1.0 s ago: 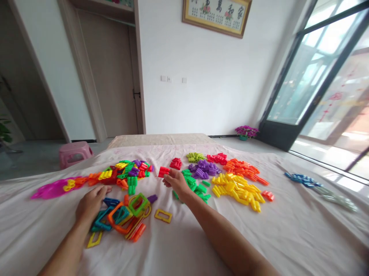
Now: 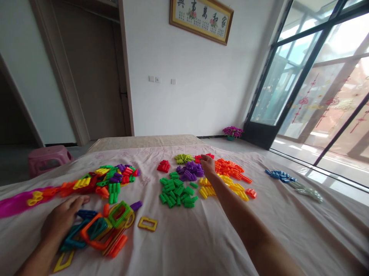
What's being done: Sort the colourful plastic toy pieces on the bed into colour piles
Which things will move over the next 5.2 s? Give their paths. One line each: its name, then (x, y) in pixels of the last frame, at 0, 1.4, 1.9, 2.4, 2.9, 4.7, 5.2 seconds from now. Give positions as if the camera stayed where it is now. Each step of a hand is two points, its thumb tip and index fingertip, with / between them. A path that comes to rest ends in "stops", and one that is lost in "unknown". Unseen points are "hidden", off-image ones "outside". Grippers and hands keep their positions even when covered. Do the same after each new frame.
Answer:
red ridged block: (135, 173) (140, 174) (176, 161) (202, 158) hidden hidden hidden
red ridged block: hidden (129, 172) (129, 172) (129, 172) (129, 172) (199, 159) hidden
right hand: (198, 161)/(196, 156) (142, 172)/(139, 172) (177, 162)/(176, 158) (202, 159)/(201, 153) (140, 182)/(132, 172) (198, 160)/(200, 153) (142, 186)/(137, 181)

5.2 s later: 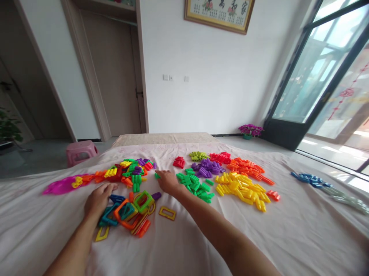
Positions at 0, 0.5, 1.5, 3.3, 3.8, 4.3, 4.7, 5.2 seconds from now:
small green block: (157, 176) (164, 180) hidden hidden hidden hidden hidden hidden
wide green ridged block: (137, 179) (137, 179) (137, 179) (137, 179) (137, 179) (137, 179) (136, 179) (157, 178)
right hand: (160, 180)/(156, 174) (168, 185)/(163, 179) (156, 199)/(151, 197) (191, 169)/(191, 174) (202, 176)/(200, 178) (168, 179)/(166, 181) (138, 181)/(140, 178) unknown

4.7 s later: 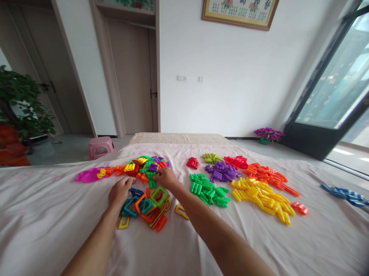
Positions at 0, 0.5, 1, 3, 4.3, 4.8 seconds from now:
wide green ridged block: (152, 176) (172, 177) (195, 178) hidden hidden hidden
purple ridged block: hidden hidden (152, 180) hidden (159, 184) (164, 179)

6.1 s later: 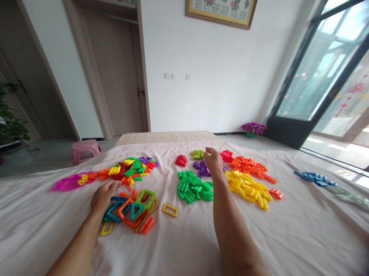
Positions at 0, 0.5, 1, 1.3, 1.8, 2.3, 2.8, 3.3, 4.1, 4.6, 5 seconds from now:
right hand: (206, 153)/(206, 148) (163, 199)/(154, 192) (168, 216)/(157, 216) (169, 217)/(156, 220) (169, 217)/(157, 222) (169, 217)/(159, 222) (170, 217)/(160, 223) (170, 217)/(160, 224) (169, 219)/(158, 226) (163, 204)/(151, 204) (148, 174)/(145, 172)

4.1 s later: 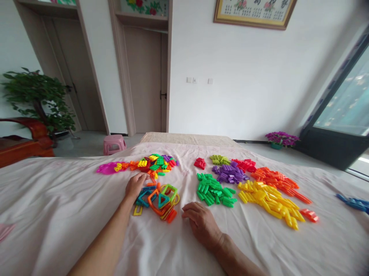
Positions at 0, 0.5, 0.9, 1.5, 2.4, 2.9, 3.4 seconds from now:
pile of yellow blocks: (269, 201) (269, 201) (269, 201) (269, 201) (269, 201) (269, 201) (278, 203)
right hand: (191, 216)/(181, 220) (187, 200)/(177, 198) (171, 171)/(168, 169) (174, 174)/(171, 174) (252, 177)/(251, 182) (249, 180)/(248, 182) (235, 188)/(238, 185)

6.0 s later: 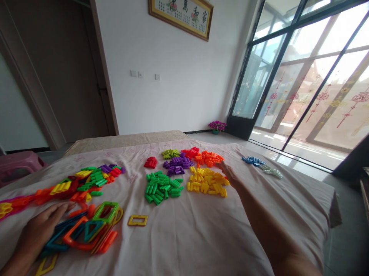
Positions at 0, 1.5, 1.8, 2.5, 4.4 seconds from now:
pile of orange blocks: (209, 159) (215, 158) (216, 159) stops
right hand: (222, 160)/(214, 164) (197, 161)/(196, 159) (206, 162)/(205, 160) (210, 162)/(207, 161) unknown

